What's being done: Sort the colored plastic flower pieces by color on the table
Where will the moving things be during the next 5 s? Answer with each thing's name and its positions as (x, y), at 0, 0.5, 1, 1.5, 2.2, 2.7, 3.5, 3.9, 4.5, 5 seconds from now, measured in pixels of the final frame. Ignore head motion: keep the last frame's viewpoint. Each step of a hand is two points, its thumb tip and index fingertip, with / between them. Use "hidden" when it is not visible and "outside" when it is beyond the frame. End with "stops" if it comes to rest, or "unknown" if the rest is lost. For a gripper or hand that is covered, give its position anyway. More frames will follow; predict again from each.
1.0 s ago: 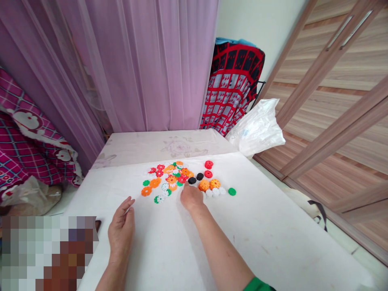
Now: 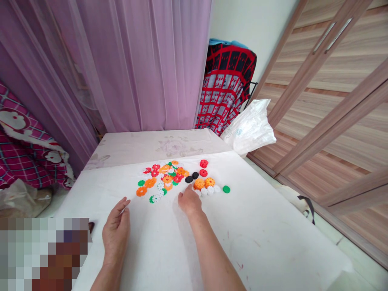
left hand: (128, 208)/(129, 201) (160, 199)/(158, 190) (187, 182)/(176, 166) (187, 181)/(178, 165) (184, 182)/(179, 174) (188, 184)/(188, 174) (187, 185)/(186, 176) (163, 202)/(162, 191) (163, 230)/(156, 213) (163, 227)/(154, 210)
right hand: (182, 193)/(190, 184) (198, 211)/(193, 212) (199, 209)/(195, 212) (198, 210)/(193, 213) (197, 211)/(192, 214) (197, 211)/(192, 214) (197, 212)/(192, 215) (197, 211)/(191, 213) (195, 214)/(192, 214) (195, 222)/(191, 222)

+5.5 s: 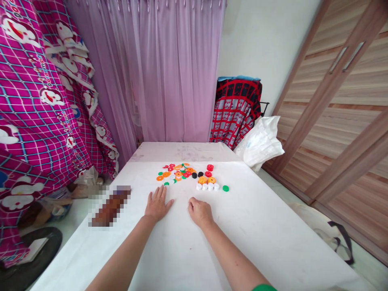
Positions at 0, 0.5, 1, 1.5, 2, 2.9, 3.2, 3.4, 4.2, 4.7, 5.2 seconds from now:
white plastic flower piece: (172, 182) (172, 182) (174, 183) (176, 183) (176, 185) (176, 185) (177, 183) (183, 188) stops
left hand: (172, 200)/(167, 189) (171, 198)/(173, 191) (170, 189)/(173, 184) (172, 194)/(176, 189) (169, 192)/(170, 193) (165, 195)/(168, 189) (165, 193)/(168, 189) stops
right hand: (192, 205)/(190, 206) (185, 192)/(184, 194) (180, 184)/(177, 180) (179, 185)/(176, 185) (181, 186)/(179, 187) (177, 186)/(175, 183) (181, 183)/(178, 184) (186, 188)/(183, 186) (175, 192)/(176, 188) (182, 189)/(184, 187) (183, 191)/(185, 187)

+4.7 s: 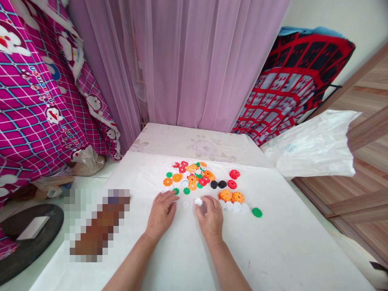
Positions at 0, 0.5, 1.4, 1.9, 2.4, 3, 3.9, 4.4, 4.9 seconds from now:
white plastic flower piece: (186, 205) (186, 205) (186, 205) (187, 204) (193, 195) stops
white plastic flower piece: (198, 201) (199, 202) (196, 199) (192, 194) stops
white plastic flower piece: (185, 184) (185, 184) (185, 184) (185, 184) (185, 184) (185, 184) (185, 184) (189, 182) (192, 193)
left hand: (173, 204)/(179, 199) (173, 204)/(179, 200) (173, 204)/(179, 200) (173, 204)/(179, 200) (174, 203)/(180, 200) (174, 204)/(180, 200) (163, 192)/(168, 188) stops
right hand: (198, 203)/(200, 200) (198, 204)/(200, 199) (194, 198)/(194, 191) (188, 207)/(188, 203) (194, 195)/(196, 194) (199, 203)/(194, 201) (185, 186)/(186, 183) (193, 183)/(189, 182) (196, 191)/(194, 191)

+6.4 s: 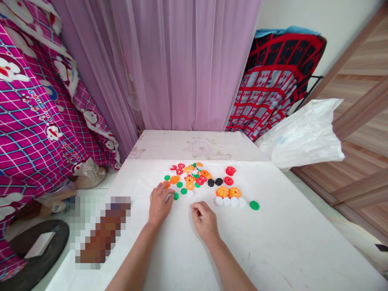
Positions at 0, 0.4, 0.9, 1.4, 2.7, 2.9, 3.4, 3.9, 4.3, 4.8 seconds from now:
green plastic flower piece: (176, 196) (176, 202) (180, 209) (259, 204) (254, 203) stops
left hand: (171, 195)/(174, 193) (161, 190)/(166, 188) (164, 189)/(167, 187) (164, 190)/(167, 187) (165, 191)/(168, 188) (165, 190)/(168, 188) (168, 192)/(172, 189) (185, 199)/(187, 190) (186, 200)/(188, 194) (187, 203)/(190, 196)
right hand: (195, 210)/(190, 210) (182, 206)/(181, 199) (180, 211)/(176, 209) (264, 204)/(263, 202) (254, 208)/(251, 194) (256, 210)/(249, 197) (253, 209)/(252, 198) (229, 220)/(226, 220) (224, 221)/(219, 221) (224, 221)/(219, 221)

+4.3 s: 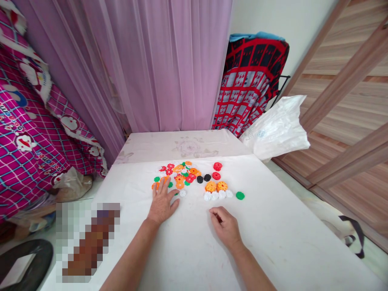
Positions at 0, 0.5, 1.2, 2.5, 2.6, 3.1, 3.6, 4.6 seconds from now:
white plastic flower piece: (182, 193) (186, 195) (186, 195) (189, 196) stops
white plastic flower piece: (182, 194) (186, 196) (186, 196) (189, 197) stops
white plastic flower piece: (182, 192) (186, 195) (186, 195) (189, 196) stops
green plastic flower piece: (176, 194) (176, 194) (174, 194) hidden hidden hidden (174, 195) (240, 194)
left hand: (177, 199)/(178, 193) (178, 201)/(181, 195) (179, 203)/(183, 197) (186, 210)/(189, 201) (185, 210)/(189, 201) (184, 209)/(188, 200) (153, 200)/(157, 194) (156, 198)/(159, 194)
right hand: (213, 214)/(209, 215) (213, 214)/(209, 215) (191, 202)/(190, 196) (196, 199)/(191, 193) (196, 199)/(192, 193) (197, 199)/(193, 194) (174, 199)/(177, 192) (241, 195)/(244, 194)

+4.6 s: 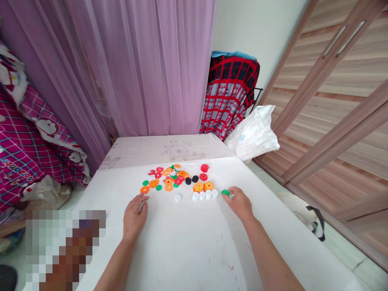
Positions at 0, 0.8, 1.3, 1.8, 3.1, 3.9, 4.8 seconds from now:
left hand: (145, 202)/(148, 198) (142, 202)/(145, 197) (138, 201)/(140, 196) (142, 188)/(141, 181) (154, 204)/(157, 196) (173, 205)/(176, 197) (185, 201)/(183, 195)
right hand: (226, 194)/(228, 192) (211, 194)/(208, 192) (171, 172)/(175, 163) (156, 178)/(158, 173) (181, 211)/(176, 207) (193, 221)/(187, 222) (193, 222)/(188, 224)

